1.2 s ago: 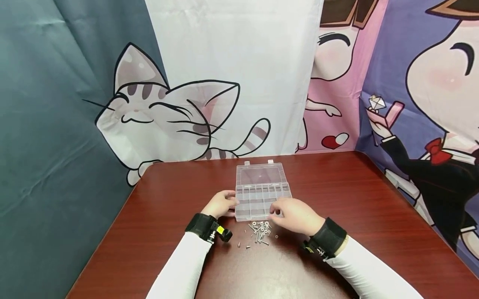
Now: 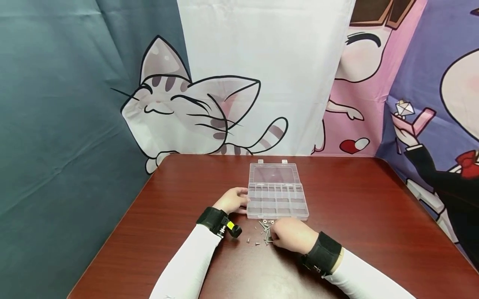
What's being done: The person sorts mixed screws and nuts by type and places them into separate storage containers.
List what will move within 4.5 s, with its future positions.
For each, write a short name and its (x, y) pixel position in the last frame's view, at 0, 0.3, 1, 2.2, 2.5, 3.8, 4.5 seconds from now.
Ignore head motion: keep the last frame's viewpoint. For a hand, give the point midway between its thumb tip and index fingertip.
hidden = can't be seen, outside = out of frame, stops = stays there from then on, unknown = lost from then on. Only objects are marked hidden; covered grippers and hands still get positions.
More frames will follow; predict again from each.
long silver screw: (270, 242) (272, 240) (263, 198) (254, 198) (254, 198) (254, 204) (254, 204)
right hand: (271, 242) (273, 240) (263, 203) (251, 198) (251, 199) (249, 199) (262, 226)

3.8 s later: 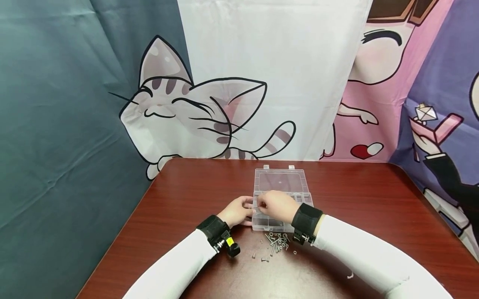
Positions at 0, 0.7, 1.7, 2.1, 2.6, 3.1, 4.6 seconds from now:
long silver screw: (268, 238) (268, 238) (268, 238) (268, 239) (268, 239) (268, 226) (259, 209)
right hand: (255, 209) (268, 240) (271, 244) (270, 242) (270, 242) (268, 230) (256, 210)

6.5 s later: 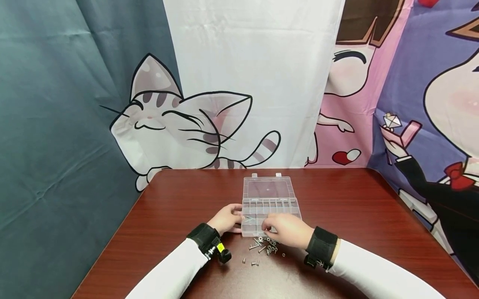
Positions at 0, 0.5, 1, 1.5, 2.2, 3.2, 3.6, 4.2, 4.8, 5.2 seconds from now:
long silver screw: (254, 248) (254, 248) (250, 248) (252, 248) (250, 247) (258, 228) (252, 216) (248, 215) stops
right hand: (259, 233) (250, 243) (246, 248) (248, 248) (247, 247) (256, 231) (248, 216) stops

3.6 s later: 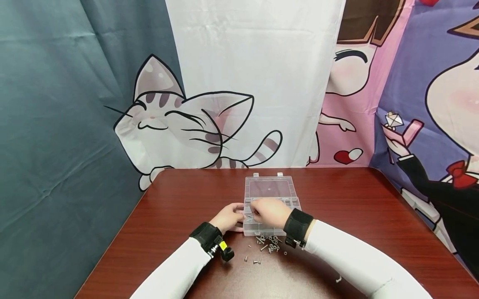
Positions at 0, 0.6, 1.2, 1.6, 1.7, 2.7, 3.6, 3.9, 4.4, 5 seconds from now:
long silver screw: (264, 248) (264, 248) (264, 248) (264, 248) (264, 248) (264, 248) (264, 249) (265, 249) (262, 242) (257, 221)
right hand: (250, 215) (247, 215) (246, 216) (247, 215) (247, 215) (255, 240) (258, 250) (259, 250) (260, 245) (252, 225)

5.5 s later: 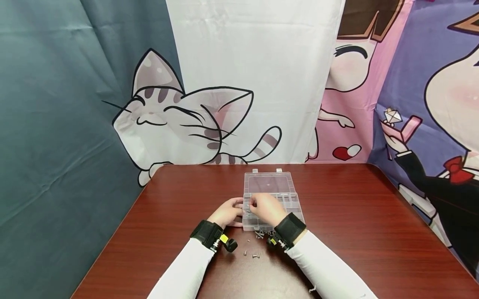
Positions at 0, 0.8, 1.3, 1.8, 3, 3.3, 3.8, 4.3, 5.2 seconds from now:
right hand: (246, 208) (244, 210) (245, 212) (252, 225) (257, 239) (256, 240) (257, 238) stops

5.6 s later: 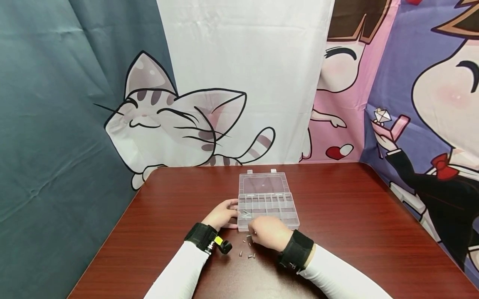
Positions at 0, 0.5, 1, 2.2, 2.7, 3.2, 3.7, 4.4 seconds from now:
long silver screw: (250, 236) (250, 217) (247, 205) (244, 209) (245, 212) stops
right hand: (249, 236) (246, 220) (242, 207) (238, 210) (235, 222) (236, 248) (235, 257) (237, 257)

